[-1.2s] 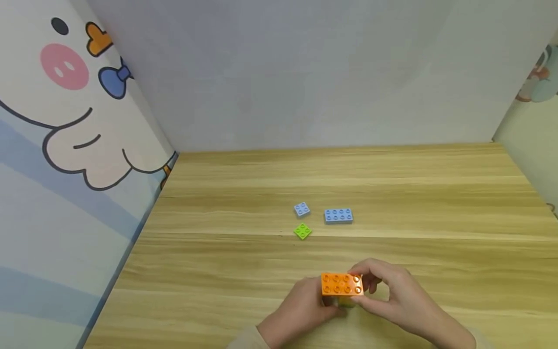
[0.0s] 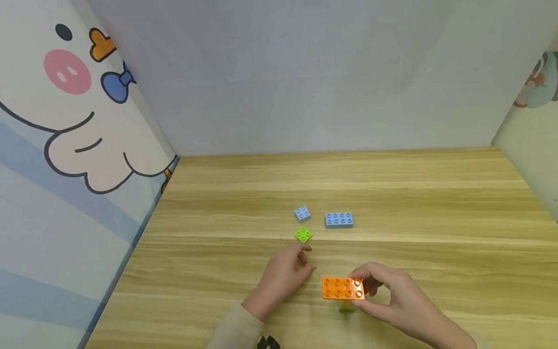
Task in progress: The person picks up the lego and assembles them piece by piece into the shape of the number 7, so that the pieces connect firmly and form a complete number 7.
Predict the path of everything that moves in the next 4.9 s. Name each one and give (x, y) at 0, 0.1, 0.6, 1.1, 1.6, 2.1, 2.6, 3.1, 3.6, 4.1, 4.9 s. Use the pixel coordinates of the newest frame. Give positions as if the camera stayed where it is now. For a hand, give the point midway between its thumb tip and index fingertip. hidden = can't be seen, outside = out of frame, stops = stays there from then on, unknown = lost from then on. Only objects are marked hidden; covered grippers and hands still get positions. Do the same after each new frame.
small lime green square brick: (303, 235) (303, 235) (303, 235) (303, 235) (303, 235) (304, 235) (305, 236) (308, 243) (310, 257) (311, 269) (313, 284)
left hand: (308, 254) (306, 250) (300, 235) (300, 231) (301, 231) (301, 233) (302, 234) (304, 241) (307, 254) (308, 266) (309, 280)

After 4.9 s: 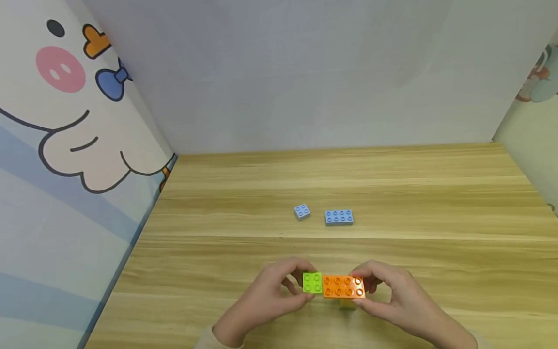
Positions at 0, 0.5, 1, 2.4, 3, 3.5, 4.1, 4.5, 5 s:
left hand: (309, 279) (310, 280) (312, 279) (321, 281) stops

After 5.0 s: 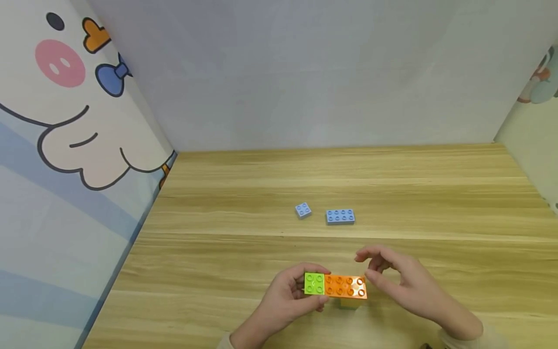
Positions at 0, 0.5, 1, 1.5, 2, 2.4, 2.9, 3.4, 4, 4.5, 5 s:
long light blue brick: (340, 216) (340, 216) (340, 216) (340, 216) (340, 216) (340, 216) (339, 217) (340, 217) (340, 219) (343, 224) (341, 241)
right hand: (353, 259) (350, 244) (346, 230) (344, 220) (342, 215) (340, 213) (339, 214) (339, 217) (340, 219) (342, 225) (340, 242)

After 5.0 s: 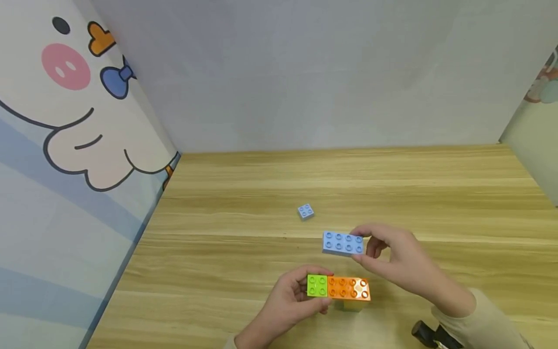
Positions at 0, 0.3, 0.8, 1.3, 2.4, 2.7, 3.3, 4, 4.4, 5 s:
long light blue brick: (343, 243) (341, 256) (332, 276) (329, 281) stops
left hand: (325, 281) (326, 281) (325, 281) (325, 282) (325, 283) (324, 283) (326, 284) (318, 270) stops
right hand: (343, 244) (343, 255) (334, 273) (331, 278) stops

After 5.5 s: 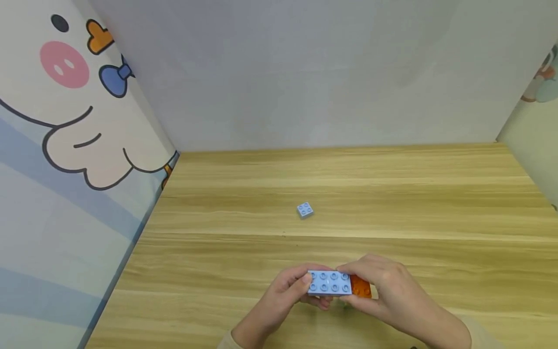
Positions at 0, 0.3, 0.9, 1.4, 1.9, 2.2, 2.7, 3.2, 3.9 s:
right hand: (332, 279) (332, 279) (332, 280) (332, 274) (340, 244) (336, 227) (326, 218) (317, 212) (306, 204)

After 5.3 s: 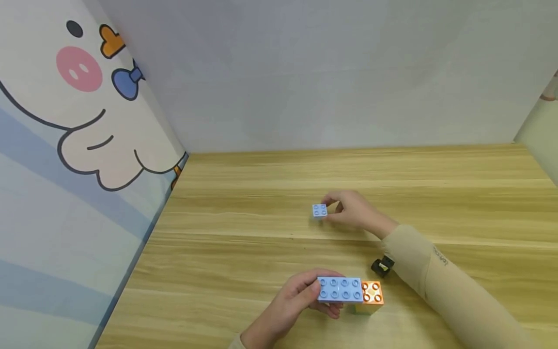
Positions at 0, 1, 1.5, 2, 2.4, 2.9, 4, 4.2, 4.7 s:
small light blue square brick: (320, 210) (345, 230) (367, 249) (377, 271) (379, 279) (378, 284) (376, 290) stops
right hand: (316, 210) (340, 229) (359, 246) (369, 267) (370, 275) (370, 280) (366, 286) (365, 287) (361, 289)

